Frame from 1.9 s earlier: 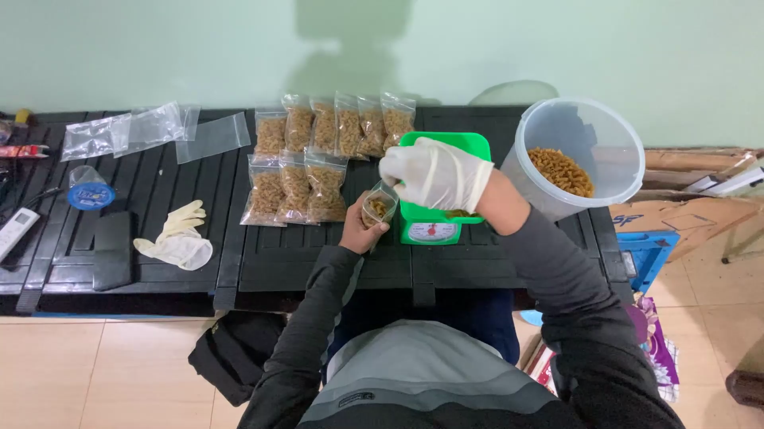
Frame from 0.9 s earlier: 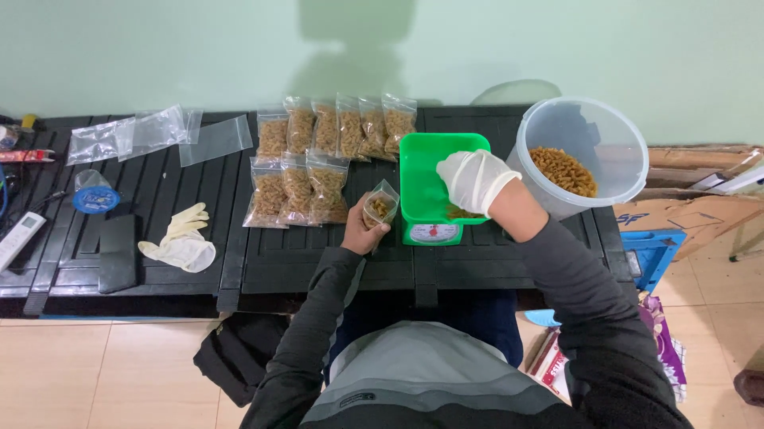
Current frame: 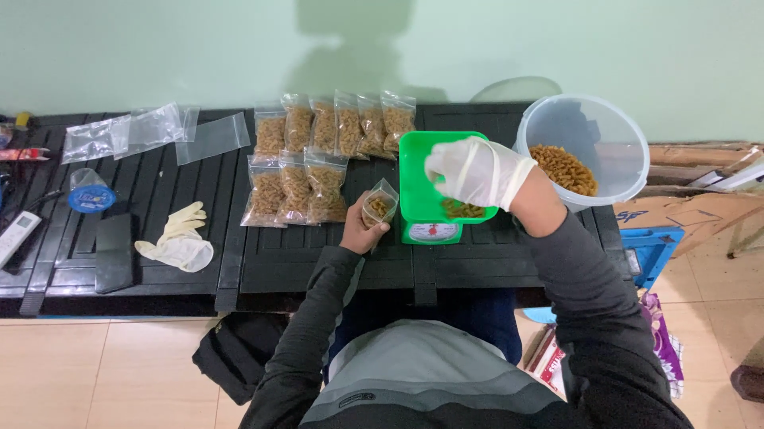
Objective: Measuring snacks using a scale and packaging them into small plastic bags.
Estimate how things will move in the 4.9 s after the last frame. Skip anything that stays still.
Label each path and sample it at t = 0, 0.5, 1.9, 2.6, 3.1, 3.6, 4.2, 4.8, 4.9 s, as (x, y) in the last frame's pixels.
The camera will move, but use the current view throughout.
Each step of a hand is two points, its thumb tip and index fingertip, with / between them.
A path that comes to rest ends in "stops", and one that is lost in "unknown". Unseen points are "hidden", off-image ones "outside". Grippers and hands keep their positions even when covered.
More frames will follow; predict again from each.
right hand: (434, 184)/(436, 172) (446, 203)/(451, 190) (450, 204)/(454, 189) (397, 181)/(402, 180) (457, 197)/(472, 189) (460, 188)/(454, 186) (458, 181)/(451, 182) (446, 176)/(444, 167) (430, 168)/(427, 166)

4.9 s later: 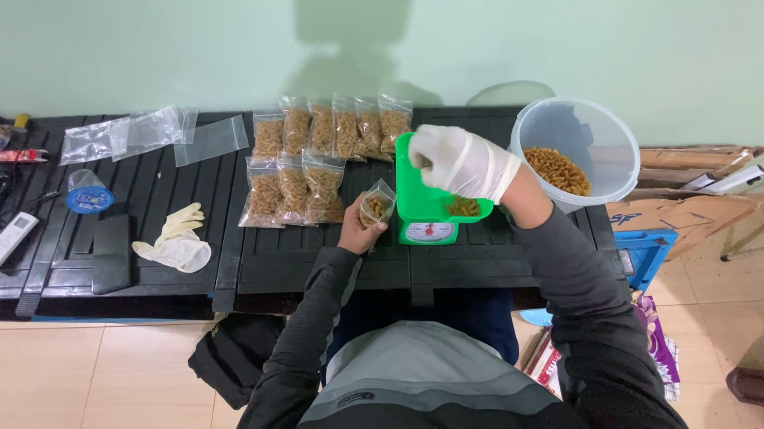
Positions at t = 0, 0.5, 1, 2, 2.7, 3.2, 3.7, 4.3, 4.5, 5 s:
right hand: (425, 168)/(421, 165) (419, 174)/(416, 169) (438, 189)/(449, 183) (456, 188)/(468, 189) (446, 184)/(448, 180) (380, 187)/(381, 183) (456, 193)/(466, 190) (432, 181)/(435, 175) (394, 189)/(394, 182) (455, 194)/(464, 186)

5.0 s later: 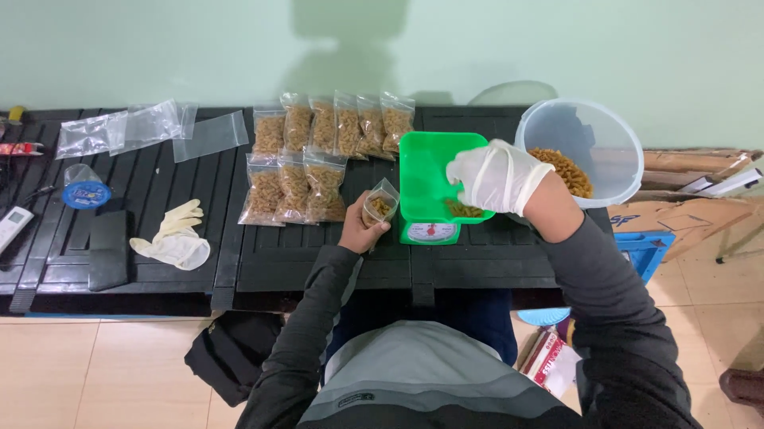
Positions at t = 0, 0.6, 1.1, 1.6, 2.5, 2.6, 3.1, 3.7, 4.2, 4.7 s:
right hand: (458, 194)/(467, 185) (449, 198)/(449, 191) (434, 184)/(439, 172) (397, 177)/(400, 172) (411, 173)/(416, 172) (398, 177)/(402, 177) (432, 182)/(434, 171) (399, 172)/(403, 172) (458, 174)/(467, 170) (444, 194)/(460, 192)

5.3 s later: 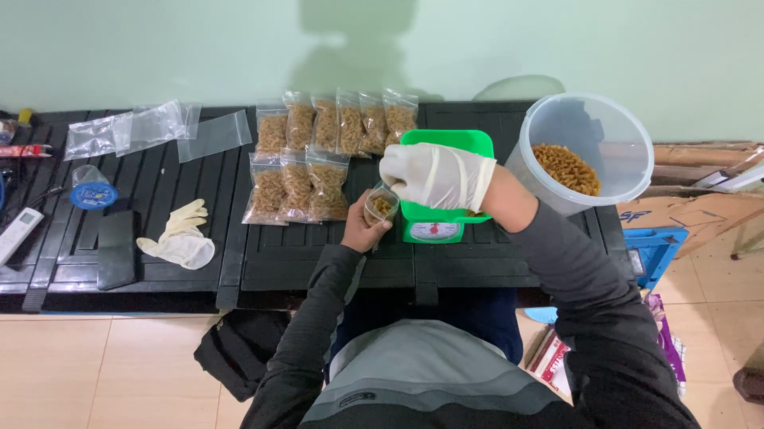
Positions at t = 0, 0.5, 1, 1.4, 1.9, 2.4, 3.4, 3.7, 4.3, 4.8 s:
right hand: (392, 189)/(397, 183) (468, 195)/(480, 191) (449, 202)/(464, 189) (459, 196)/(464, 191) (411, 162)/(411, 163) (433, 174)/(445, 166) (453, 178)/(456, 181) (427, 177)/(427, 169) (429, 165)/(429, 165) (464, 180)/(468, 175)

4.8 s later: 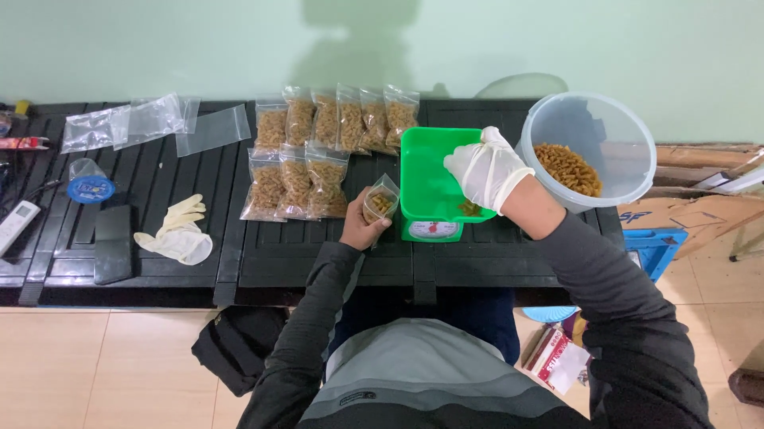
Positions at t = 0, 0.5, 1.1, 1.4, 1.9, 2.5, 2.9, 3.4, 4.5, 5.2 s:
right hand: (465, 178)/(469, 173) (398, 177)/(400, 172) (465, 201)/(475, 182) (469, 212)/(469, 198) (464, 196)/(462, 191) (403, 181)/(390, 170) (445, 176)/(443, 167) (461, 192)/(464, 189) (410, 171)/(420, 167) (458, 194)/(472, 192)

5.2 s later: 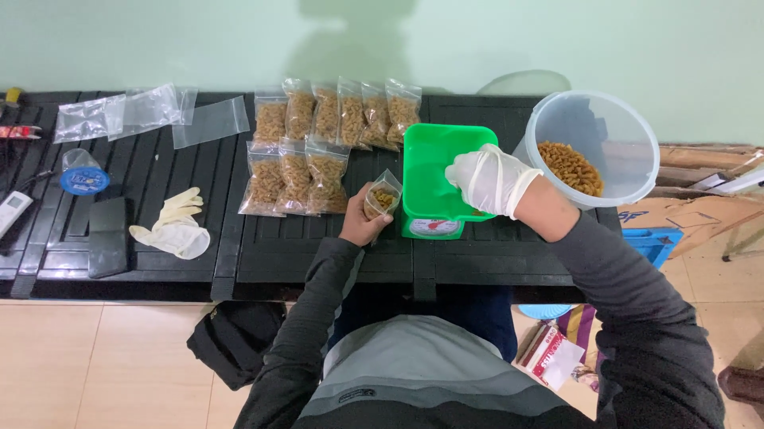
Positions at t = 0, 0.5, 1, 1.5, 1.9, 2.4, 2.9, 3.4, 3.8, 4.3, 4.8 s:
small clear zip bag of snacks: (382, 198) (381, 198) (380, 198) (381, 197) (382, 197) (381, 198) (380, 198) (381, 197) (381, 198) (372, 224) (425, 261)
left hand: (393, 215)/(390, 190) (393, 215)/(390, 191) (392, 217)/(389, 189) (392, 215)/(389, 190) (393, 215)/(389, 190) (393, 216)/(390, 190) (391, 215)/(390, 189) (392, 215)/(390, 191) (392, 215)/(388, 187) (405, 248)/(357, 212) (412, 279)/(418, 232)
right hand: (458, 192)/(472, 190) (447, 178)/(448, 166) (397, 179)/(402, 174) (454, 194)/(457, 188) (459, 191)/(466, 191) (433, 180)/(428, 173) (398, 180)/(398, 173) (468, 202)/(465, 199) (453, 182)/(462, 176) (410, 272)/(411, 227) (441, 253)/(446, 254)

